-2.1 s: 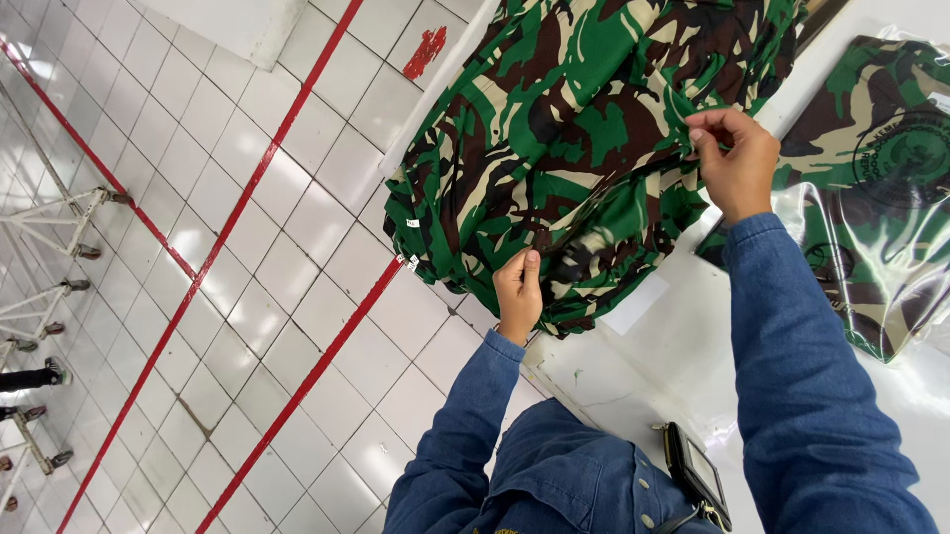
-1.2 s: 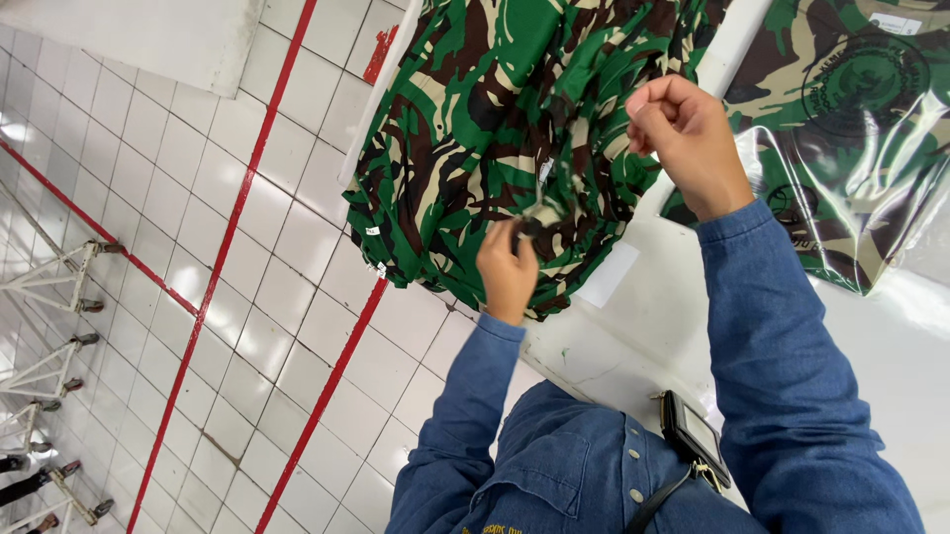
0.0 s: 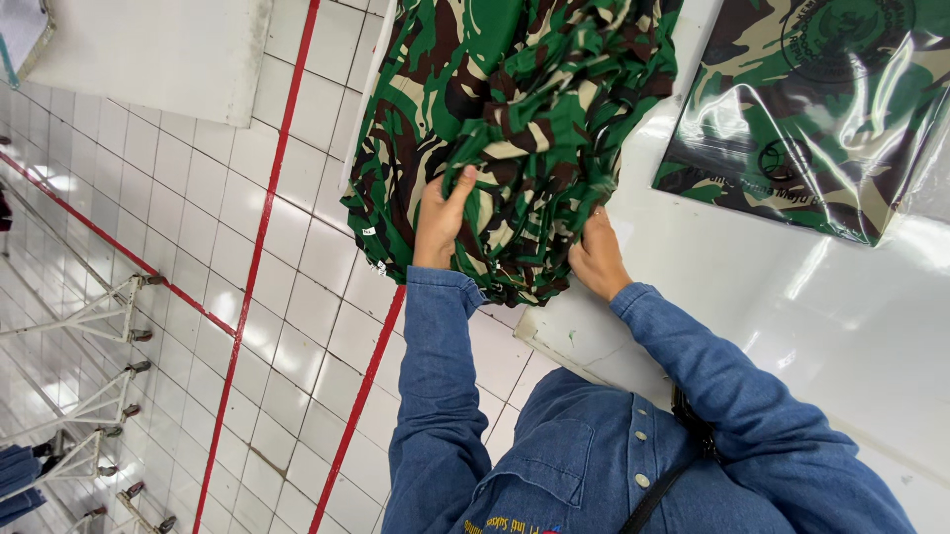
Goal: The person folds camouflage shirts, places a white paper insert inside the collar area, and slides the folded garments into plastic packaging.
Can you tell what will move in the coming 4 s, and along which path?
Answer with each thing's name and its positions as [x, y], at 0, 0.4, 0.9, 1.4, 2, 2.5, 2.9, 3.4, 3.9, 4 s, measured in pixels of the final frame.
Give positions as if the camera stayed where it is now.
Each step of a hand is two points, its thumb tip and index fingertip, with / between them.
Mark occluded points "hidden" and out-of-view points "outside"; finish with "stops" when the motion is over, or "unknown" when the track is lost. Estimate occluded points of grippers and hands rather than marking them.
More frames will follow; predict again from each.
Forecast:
stack of camouflage shirts: [549, 111] [542, 109] [554, 118] [536, 123] [531, 108] [532, 95] [540, 57] [555, 70] [525, 46] [535, 54]
left hand: [475, 166]/[475, 192] [434, 130]/[439, 176] [535, 252]/[477, 186] [447, 201]/[446, 174] [428, 202]/[437, 173] [452, 207]/[424, 151] [461, 157]/[433, 127] [513, 210]/[454, 140] [445, 162]/[399, 130] [467, 199]/[447, 166]
right hand: [569, 230]/[563, 213] [558, 219]/[574, 204] [516, 189]/[551, 169] [550, 229]/[585, 194] [525, 212]/[534, 203] [515, 150]/[515, 158] [529, 149]/[515, 151] [497, 174]/[500, 162] [563, 57]/[526, 51] [675, 55]/outside

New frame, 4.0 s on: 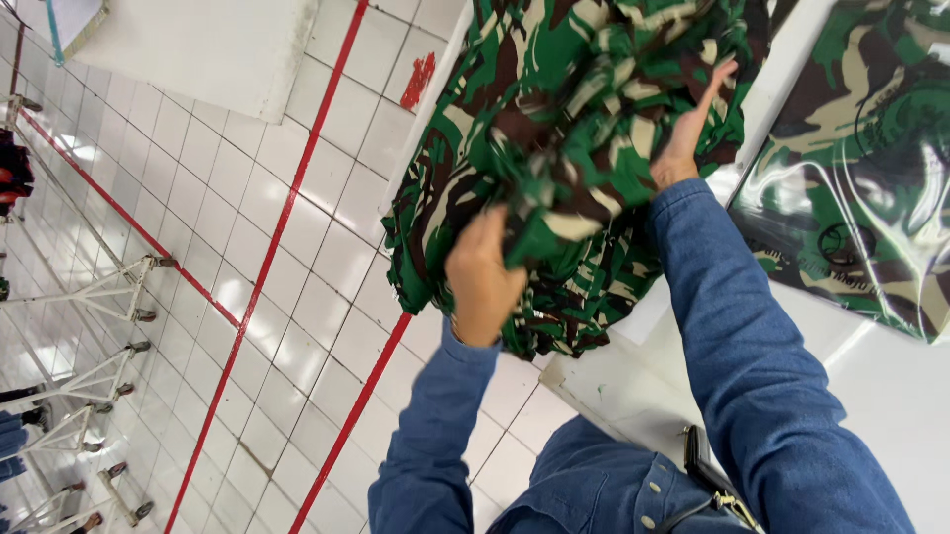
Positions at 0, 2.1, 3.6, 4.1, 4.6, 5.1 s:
stack of camouflage shirts: [609, 119] outside outside outside outside outside
left hand: [521, 252]/[506, 218] outside outside [820, 279]/[798, 286] [822, 403]/[807, 356] [818, 456]/[815, 416]

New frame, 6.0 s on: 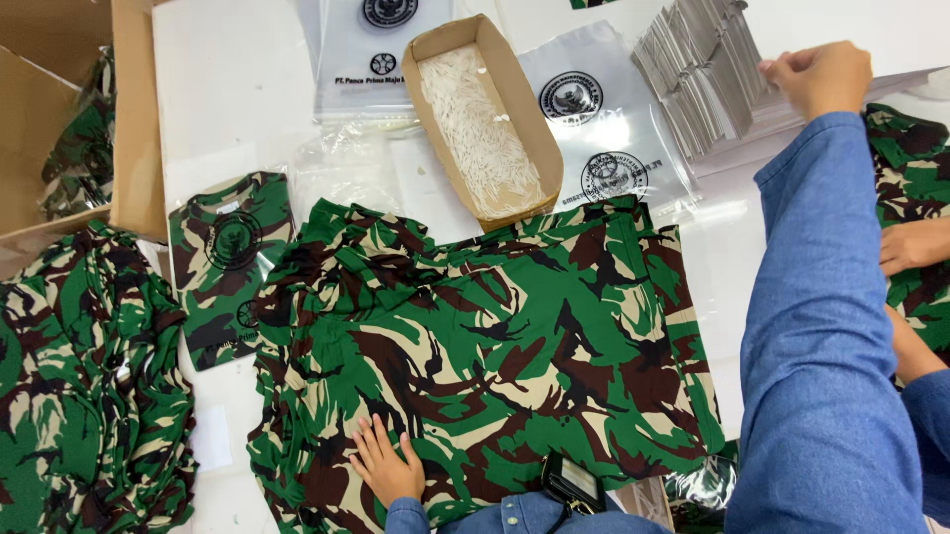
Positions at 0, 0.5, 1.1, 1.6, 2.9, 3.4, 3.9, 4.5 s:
camouflage shirt: [475, 378] [475, 378] [475, 378] [456, 369] [477, 358] [477, 358] [458, 366] [519, 382]
white paper insert: [846, 33] [664, 207] [527, 339] [549, 332] [405, 413] [414, 407] [399, 454] [407, 430]
left hand: [405, 439]/[375, 420] [408, 432]/[373, 418] [285, 523]/[270, 510] [315, 360]/[309, 374] [333, 461]/[322, 465] [354, 429]/[323, 408] [360, 432]/[326, 414] [356, 437]/[360, 434]
right hand: [748, 57]/[773, 67] [679, 282]/[658, 279] [568, 337]/[595, 316] [587, 324]/[590, 316] [403, 356]/[401, 346] [408, 358]/[411, 345] [426, 482]/[414, 480] outside/[475, 519]

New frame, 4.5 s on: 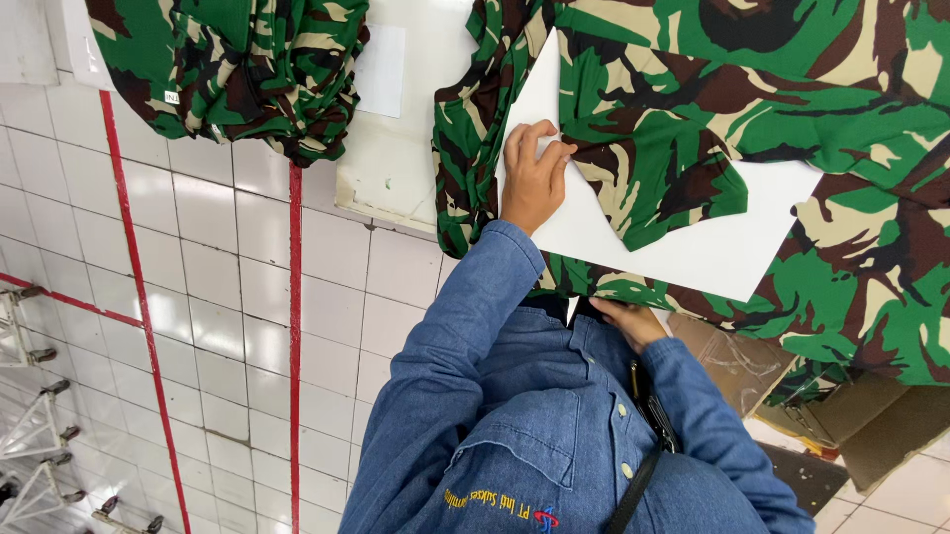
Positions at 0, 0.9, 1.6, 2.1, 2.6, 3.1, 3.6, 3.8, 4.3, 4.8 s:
camouflage shirt: [742, 185] [741, 183] [702, 171] [742, 174] [740, 179] [728, 192] [748, 193] [753, 193] [758, 189] [739, 191]
left hand: [571, 153]/[577, 151] [566, 158]/[575, 140] [561, 144]/[559, 101] [589, 164]/[577, 157] [580, 177]/[565, 170] [578, 187]/[566, 191] [579, 186]/[568, 185] [580, 187]/[568, 187] [581, 186]/[570, 184] [590, 178]/[577, 169]
right hand: [586, 307]/[603, 291] [625, 340]/[637, 346] [584, 203]/[585, 159] [588, 159]/[597, 155] outside outside outside outside outside outside

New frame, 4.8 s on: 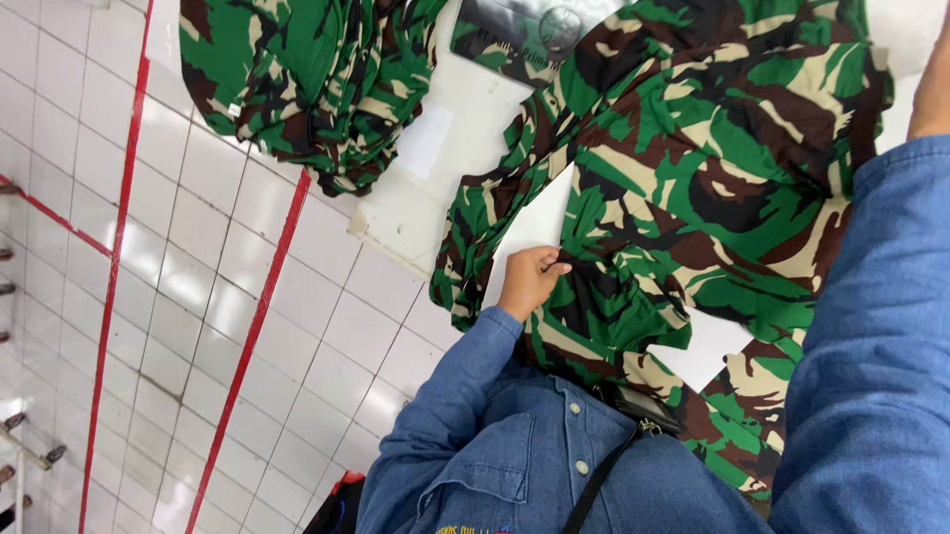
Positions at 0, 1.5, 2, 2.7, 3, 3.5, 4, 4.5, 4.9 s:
camouflage shirt: [690, 319] [689, 317] [696, 342] [700, 340] [727, 357] [748, 382] [735, 377] [697, 348] [715, 367]
left hand: [571, 271]/[562, 259] [561, 272]/[532, 255] [555, 270]/[531, 248] [651, 377]/[639, 364] [670, 362]/[669, 358] [714, 323]/[724, 329] [802, 346]/[803, 335] [781, 281]/[790, 275] [463, 346]/[466, 336]
right hand: [898, 27]/[895, 35] [562, 262]/[562, 270] [665, 313]/[679, 311] [830, 513]/[832, 501] outside [949, 475]/[948, 474] [912, 420]/outside [870, 438]/[898, 467] [877, 437]/[926, 415]

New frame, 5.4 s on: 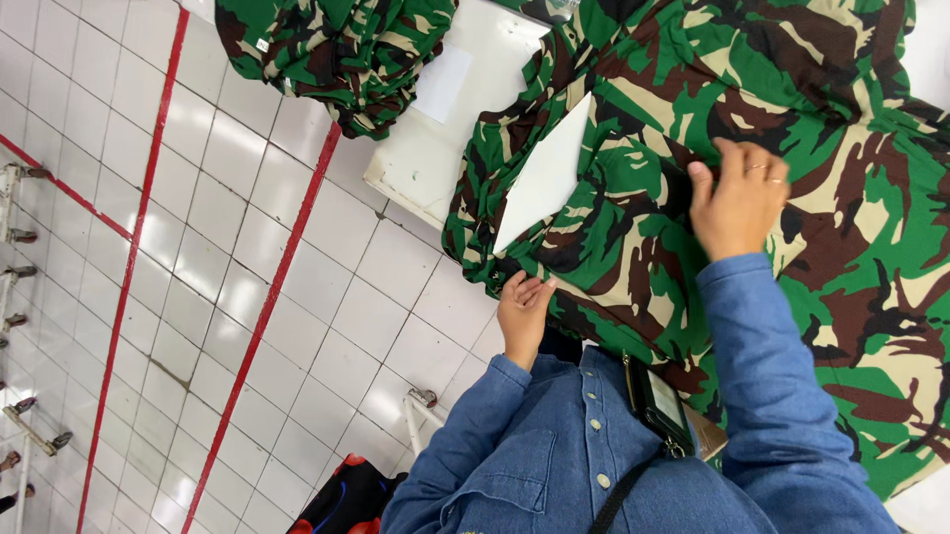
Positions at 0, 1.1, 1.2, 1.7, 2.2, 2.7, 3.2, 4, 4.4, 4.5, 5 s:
camouflage shirt: [631, 252] [781, 325] [779, 325] [788, 332] [795, 329] [786, 318] [785, 316] [789, 329] [776, 327] [774, 327] [782, 325]
white paper insert: [572, 193] [818, 219] [812, 221] [821, 221] [827, 220] [846, 216] [839, 209] [827, 218] [804, 219] stops
small white plastic clip: hidden hidden hidden hidden hidden [744, 208] [743, 219] [734, 230] stops
small white plastic clip: hidden hidden hidden hidden hidden hidden hidden outside [934, 308] [932, 300] [869, 271]
left hand: [551, 288]/[525, 280] [731, 233]/[724, 227] [727, 228]/[719, 224] [723, 224]/[737, 210] [737, 221]/[744, 213] [742, 215]/[740, 216] [729, 216]/[730, 216] [775, 243]/[785, 223] [866, 276]/[868, 247] [865, 275]/[866, 247] [870, 260]/[866, 256]
right hand: [673, 176]/[699, 159] [908, 272]/[910, 270] [899, 269]/[905, 273] outside outside [757, 202]/[751, 204] [767, 218]/[760, 215] outside [930, 316]/[939, 312] [918, 314]/[930, 302] [886, 270]/[875, 268]

